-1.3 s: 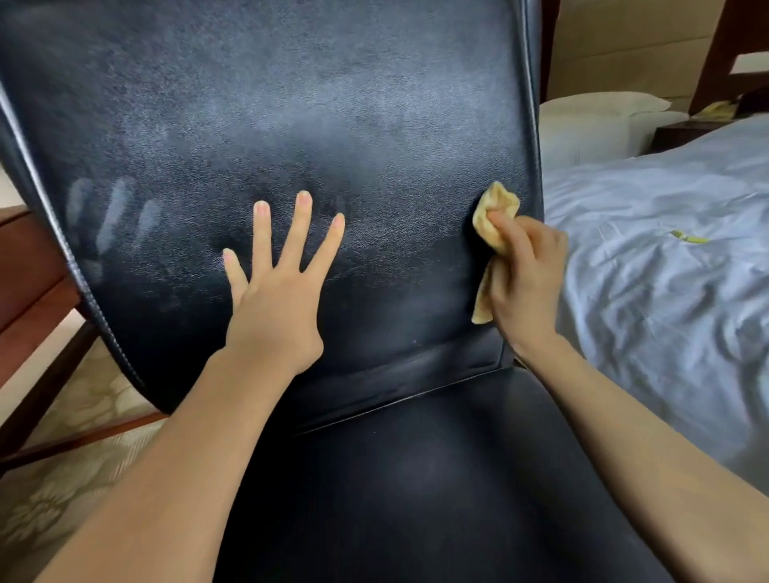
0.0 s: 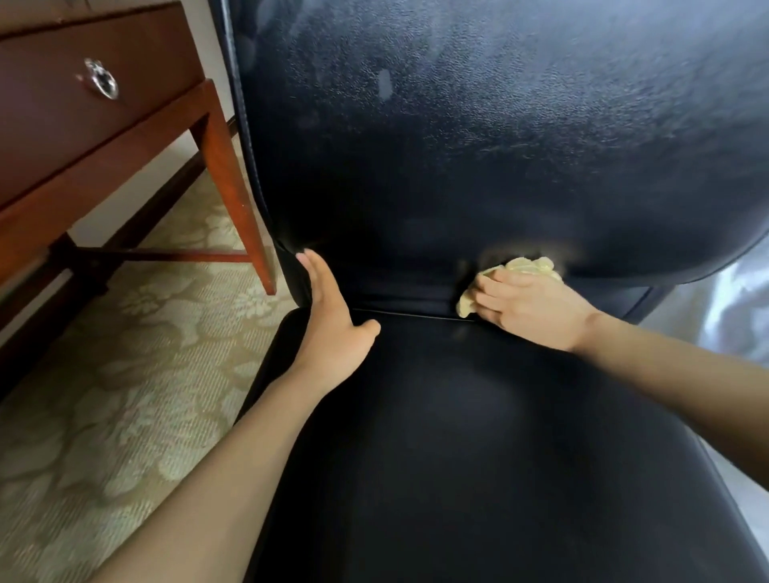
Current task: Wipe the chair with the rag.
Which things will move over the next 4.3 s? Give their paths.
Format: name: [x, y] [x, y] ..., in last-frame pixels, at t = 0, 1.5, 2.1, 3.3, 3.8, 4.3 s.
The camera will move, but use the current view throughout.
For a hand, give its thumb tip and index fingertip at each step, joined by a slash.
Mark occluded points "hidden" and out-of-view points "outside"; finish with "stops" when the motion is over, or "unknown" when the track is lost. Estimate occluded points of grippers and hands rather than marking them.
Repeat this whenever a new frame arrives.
yellow rag: [505, 276] outside outside [557, 278] [610, 234] [665, 169]
black leather swivel chair: [481, 228] [481, 228] [481, 228] [515, 227] [531, 237] [530, 229]
left hand: [374, 319]/[309, 246] outside [596, 569]/[614, 536] [378, 246]/[316, 160] [360, 260]/[322, 179] [337, 265]/[318, 187]
right hand: [508, 298]/[492, 294] outside outside [524, 276]/[531, 262] [591, 239]/[597, 221] [613, 162]/[637, 126]

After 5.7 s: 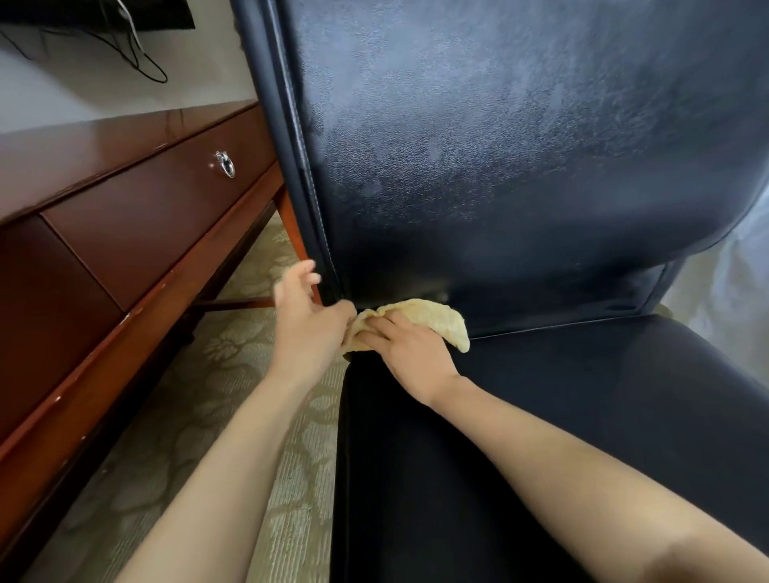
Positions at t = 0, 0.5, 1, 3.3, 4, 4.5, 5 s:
yellow rag: [415, 321] [536, 293] [646, 286] outside [623, 323] [654, 260] hidden
black leather swivel chair: [505, 252] [489, 255] [515, 254] [522, 251] [533, 215] stops
left hand: [350, 304]/[312, 252] [378, 246]/[321, 235] [395, 242]/[350, 224] [389, 223]/[373, 217] [455, 292]/[395, 249] [545, 249]/[519, 167] outside
right hand: [379, 353]/[361, 337] [514, 316]/[499, 304] [639, 267]/[634, 260] [709, 320]/[702, 309] [667, 278]/[667, 260] [664, 191]/[694, 139] unknown

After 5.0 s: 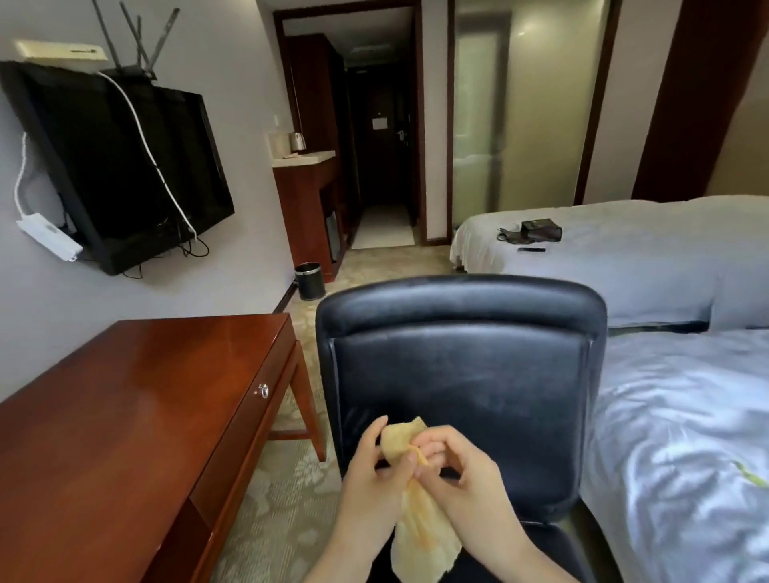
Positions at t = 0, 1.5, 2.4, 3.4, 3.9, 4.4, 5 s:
yellow rag: [418, 505] outside outside outside outside outside outside
black leather swivel chair: [463, 415] [510, 418] outside outside outside outside outside
left hand: [412, 448]/[397, 409] [758, 415]/[758, 366] outside outside outside outside unknown
right hand: [409, 466]/[408, 453] [680, 314]/[660, 305] outside outside outside outside outside

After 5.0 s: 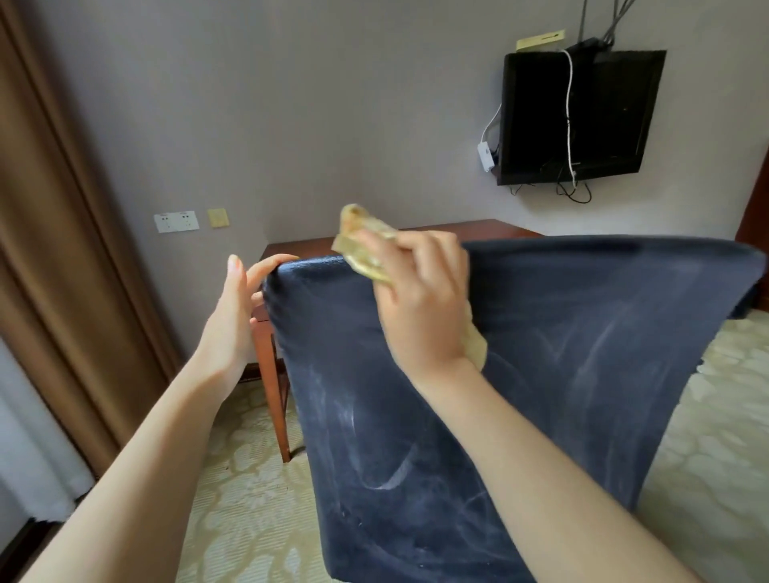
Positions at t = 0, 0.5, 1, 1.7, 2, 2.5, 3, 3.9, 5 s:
yellow rag: [375, 250] [382, 320] [330, 308] [337, 329] [360, 378] [515, 294] [466, 370] [460, 314] [458, 365]
black leather swivel chair: [487, 415] [477, 417] [449, 406] [458, 427] [461, 423] [479, 406] [485, 396] [473, 400] [465, 416]
left hand: [243, 252]/[300, 255] [237, 255]/[295, 258] [241, 263]/[295, 264] [219, 269]/[277, 278] [255, 284]/[273, 287] [304, 292]/[294, 280] [419, 392]/[437, 320] [398, 390]/[382, 323] [424, 397]/[381, 326]
right hand: [392, 247]/[369, 220] [324, 331]/[323, 337] [342, 318]/[351, 316] [281, 344]/[272, 345] [336, 396]/[339, 397] [516, 286]/[502, 279] [438, 384]/[431, 369] [476, 323]/[454, 322] [441, 368]/[434, 374]

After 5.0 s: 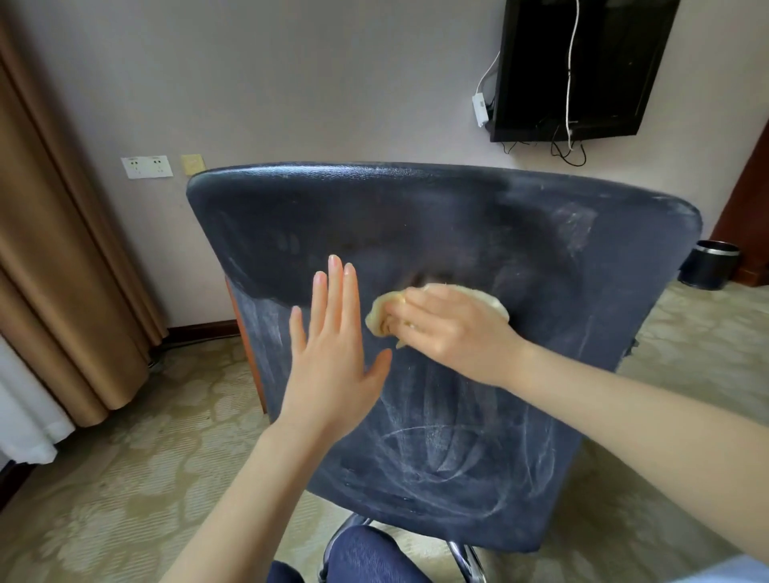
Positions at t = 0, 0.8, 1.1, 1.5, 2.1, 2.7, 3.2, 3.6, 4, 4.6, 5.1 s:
yellow rag: [427, 308] [491, 182] [457, 249] [520, 351] [556, 297] [548, 285] [514, 235] [396, 171] [566, 200] [487, 214] [497, 285]
black leather swivel chair: [433, 361] [434, 344] [429, 342] [416, 350] [428, 349] [440, 336] [417, 318] [418, 301] [406, 291] stops
left hand: [389, 339]/[343, 262] [421, 319]/[367, 251] [404, 328]/[356, 254] [399, 327]/[350, 255] [414, 322]/[366, 246] [423, 304]/[374, 238] [394, 290]/[347, 223] [384, 245]/[351, 167] [383, 223]/[378, 135] [376, 243]/[381, 150] [382, 241]/[385, 148]
right hand: [408, 310]/[401, 317] [501, 180]/[480, 176] [445, 270]/[431, 267] [520, 362]/[499, 365] [564, 296]/[540, 301] [546, 284]/[530, 285] [518, 237]/[503, 232] [410, 159]/[393, 176] [612, 203]/[576, 163] [506, 221]/[486, 199] [509, 282]/[492, 275]

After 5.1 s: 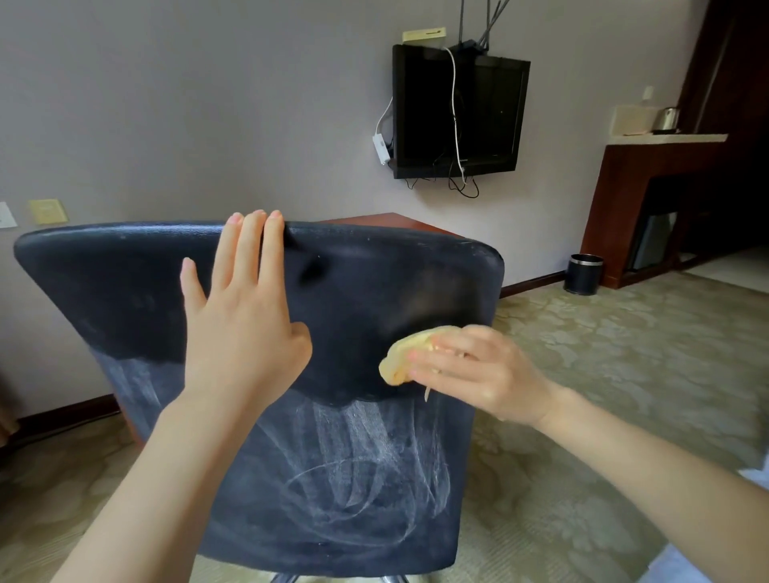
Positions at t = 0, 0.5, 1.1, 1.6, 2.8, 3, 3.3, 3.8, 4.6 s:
yellow rag: [418, 352] [393, 344] [437, 356] [414, 371] [440, 538] [408, 535] [364, 543] [419, 531] [473, 346]
black leather swivel chair: [312, 397] [313, 393] [313, 402] [318, 399] [305, 382] stops
left hand: [279, 321]/[269, 214] [272, 318]/[270, 209] [266, 325]/[264, 216] [267, 318]/[266, 216] [409, 536]/[424, 514] [357, 499]/[375, 510] [340, 463]/[361, 464] [376, 498]/[383, 477] [401, 467]/[392, 414]
right hand: [430, 347]/[411, 342] [402, 348]/[378, 344] [444, 361]/[419, 364] [419, 392]/[393, 378] [444, 476]/[433, 457] [444, 480]/[441, 461] [409, 508]/[411, 501] [419, 502]/[432, 487] [462, 366]/[450, 353]

